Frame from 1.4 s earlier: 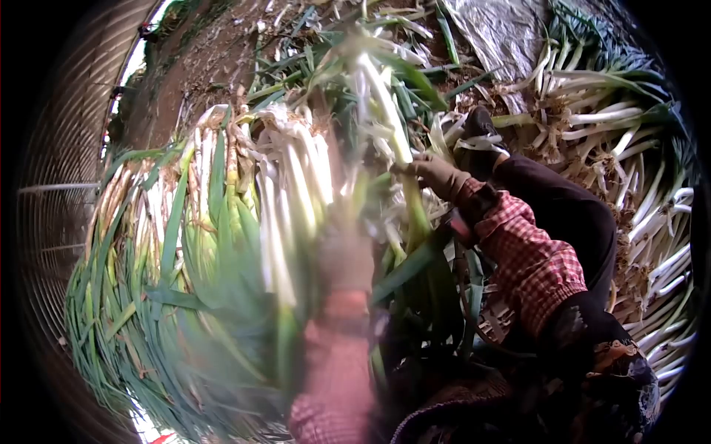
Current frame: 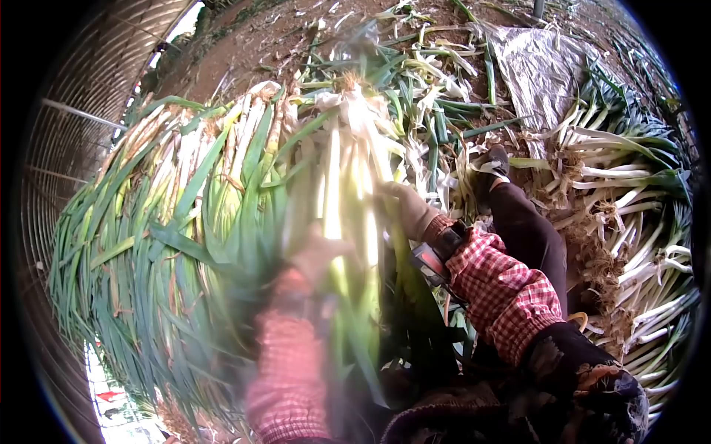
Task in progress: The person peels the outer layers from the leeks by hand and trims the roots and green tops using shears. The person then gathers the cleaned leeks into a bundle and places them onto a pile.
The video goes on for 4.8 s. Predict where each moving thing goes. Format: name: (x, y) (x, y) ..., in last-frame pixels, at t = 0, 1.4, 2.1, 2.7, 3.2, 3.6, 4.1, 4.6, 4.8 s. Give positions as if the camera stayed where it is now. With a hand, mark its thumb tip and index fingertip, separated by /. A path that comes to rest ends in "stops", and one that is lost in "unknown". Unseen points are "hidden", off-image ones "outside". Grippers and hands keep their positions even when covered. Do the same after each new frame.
bunch of peeled white leeks: (364, 222) (436, 233) (420, 239) (395, 249) (422, 252) (420, 243) (414, 251) (415, 244) (414, 242)
thin single leek: hidden hidden hidden hidden (307, 220) (306, 203) (269, 252) (183, 209) (192, 206)
left hand: (346, 247)/(318, 224) (343, 166)/(332, 163) (358, 208)/(350, 206) (299, 208)/(285, 209) (306, 233)/(297, 227) (342, 220)/(314, 214) (275, 268)/(273, 266) (316, 193)/(301, 185) (340, 207)/(326, 202)
right hand: (381, 177)/(370, 195) (473, 163)/(422, 164) (466, 170)/(419, 166) (426, 170)/(405, 172) (466, 174)/(430, 170) (469, 176)/(431, 174) (463, 175)/(430, 178) (465, 178)/(435, 175) (462, 176)/(435, 174)

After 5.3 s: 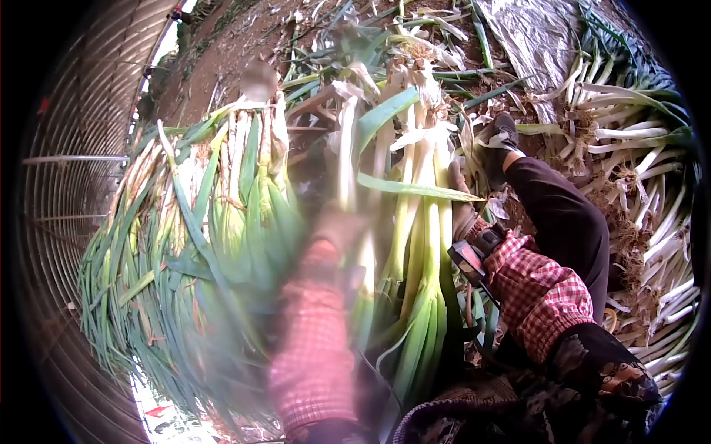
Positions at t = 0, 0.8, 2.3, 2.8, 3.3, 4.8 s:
bunch of peeled white leeks: (413, 244) (388, 224) (406, 417) outside (379, 423) (416, 393)
left hand: (367, 215)/(343, 213) (377, 218)/(354, 210) (394, 442)/(387, 433) outside (346, 430)/(345, 411) (385, 399)/(383, 378)
right hand: (459, 163)/(431, 165) (402, 185)/(385, 195) (436, 431)/(400, 411) outside/(370, 440) outside/(425, 440) (420, 243)/(421, 228)

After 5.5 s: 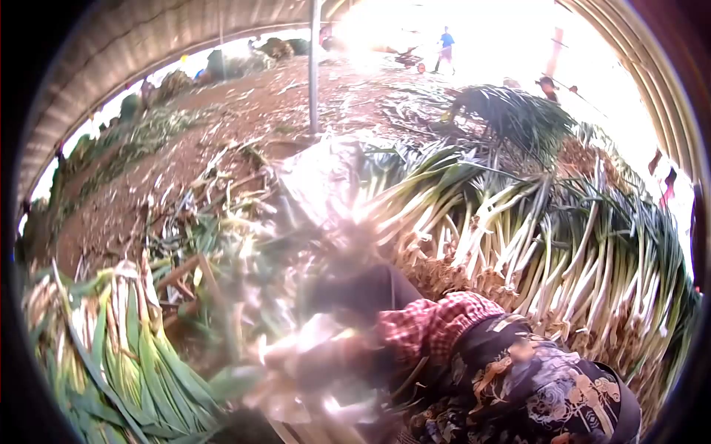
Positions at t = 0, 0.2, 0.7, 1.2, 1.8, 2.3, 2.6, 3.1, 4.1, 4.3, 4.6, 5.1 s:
bunch of peeled white leeks: (317, 416) (309, 413) outside outside outside outside outside outside outside outside outside outside
left hand: (315, 416)/(300, 407) (310, 415)/(294, 406) outside outside outside outside outside outside outside outside outside outside
right hand: (287, 377)/(267, 366) (274, 348)/(267, 343) (347, 376)/(320, 374) (238, 390)/(210, 365) (281, 435)/(265, 422) (239, 320)/(242, 315) (322, 439)/(326, 435) (296, 345)/(287, 336) (220, 349)/(217, 343) (216, 401)/(219, 377) (209, 397)/(225, 381) (276, 382)/(243, 372)

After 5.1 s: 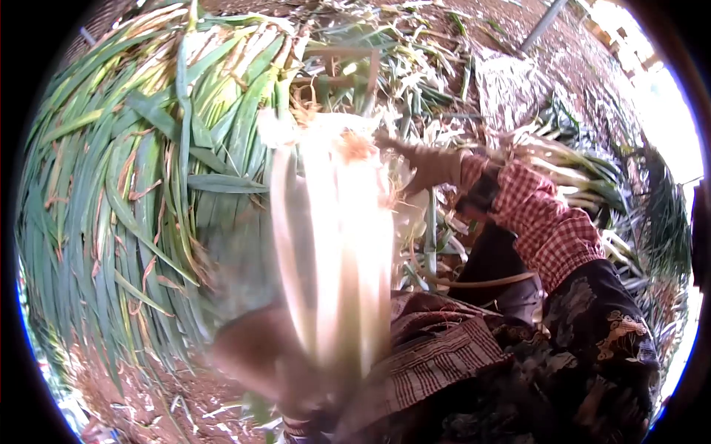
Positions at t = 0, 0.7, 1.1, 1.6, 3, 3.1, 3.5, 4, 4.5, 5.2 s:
bunch of peeled white leeks: (339, 305) (340, 328) (342, 329) (331, 318) (456, 368) (462, 374) outside (428, 230) (455, 195) (461, 223)
left hand: (343, 356)/(330, 334) (344, 313)/(323, 295) (348, 308)/(325, 290) (317, 360)/(303, 338) (380, 313)/(361, 298) (388, 309)/(369, 294) (376, 290)/(351, 270) (265, 284)/(250, 276) (415, 164)/(416, 145) (373, 221)/(394, 213)
right hand: (388, 185)/(367, 152) (416, 176)/(409, 176) (350, 201)/(348, 143) (396, 173)/(386, 183) (475, 359)/(418, 338) (484, 367)/(428, 348) (538, 370)/(477, 362) (461, 258)/(443, 257) (461, 259)/(432, 251) (460, 263)/(415, 250)

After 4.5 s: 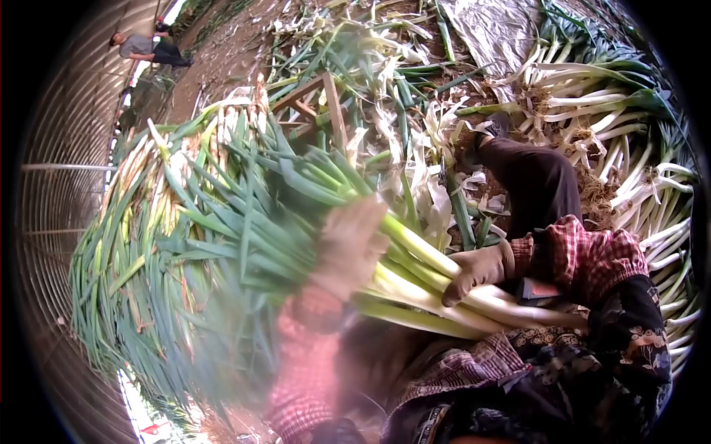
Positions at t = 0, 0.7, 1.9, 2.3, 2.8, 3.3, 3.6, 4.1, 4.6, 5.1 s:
bunch of peeled white leeks: (394, 272) (412, 296) (626, 112) (626, 112) hidden hidden hidden hidden hidden hidden
bunch of unpeeled leeks: (241, 186) (241, 186) (241, 186) (241, 186) (241, 186) (240, 183) (242, 182) (303, 189) (281, 206) (253, 217)
left hand: (372, 227)/(370, 200) (354, 293)/(383, 267) (359, 345)/(343, 345) (350, 398)/(347, 390) (256, 306)/(254, 302) (229, 183)/(198, 189) (233, 184)/(205, 189) (279, 204)/(249, 202) (233, 236)/(245, 242) (198, 286)/(209, 293)
right hand: (445, 309)/(426, 295) (433, 322)/(399, 307) (612, 142)/(610, 122) (395, 232)/(352, 212) (325, 132)/(334, 124) (243, 177)/(257, 186) (244, 181)/(255, 182) (296, 202)/(314, 207) (287, 230)/(293, 234) (257, 245)/(245, 253)

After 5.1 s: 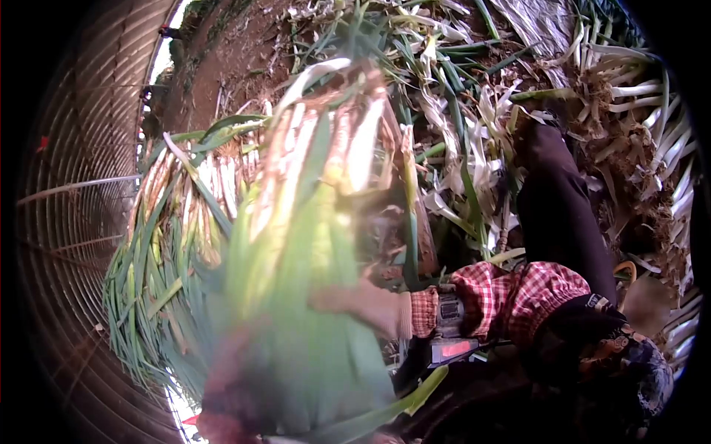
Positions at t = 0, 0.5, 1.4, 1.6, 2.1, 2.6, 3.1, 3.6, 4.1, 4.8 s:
bunch of unpeeled leeks: (300, 239) (332, 262) (332, 268) (332, 268) (332, 268) (331, 246) (342, 251) stops
metal hand tool with hose: hidden hidden (486, 380) (484, 331) (461, 280) (463, 293) (442, 249) (423, 248) (458, 264) (464, 272)
left hand: (245, 320)/(258, 321) (317, 349)/(310, 343) (493, 356)/(516, 347) (517, 327)/(520, 314) (513, 308)/(501, 307) (378, 250)/(345, 251) (388, 255)/(366, 259) (298, 232)/(278, 234) (362, 261)/(349, 258) (381, 260)/(370, 266)
right hand: (315, 296)/(300, 297) (467, 318)/(469, 288) (520, 429)/(507, 417) (493, 358)/(490, 290) (437, 296)/(429, 268) (484, 328)/(441, 263) (449, 282)/(412, 217) (430, 274)/(394, 217) (467, 296)/(423, 228) (478, 307)/(432, 242)

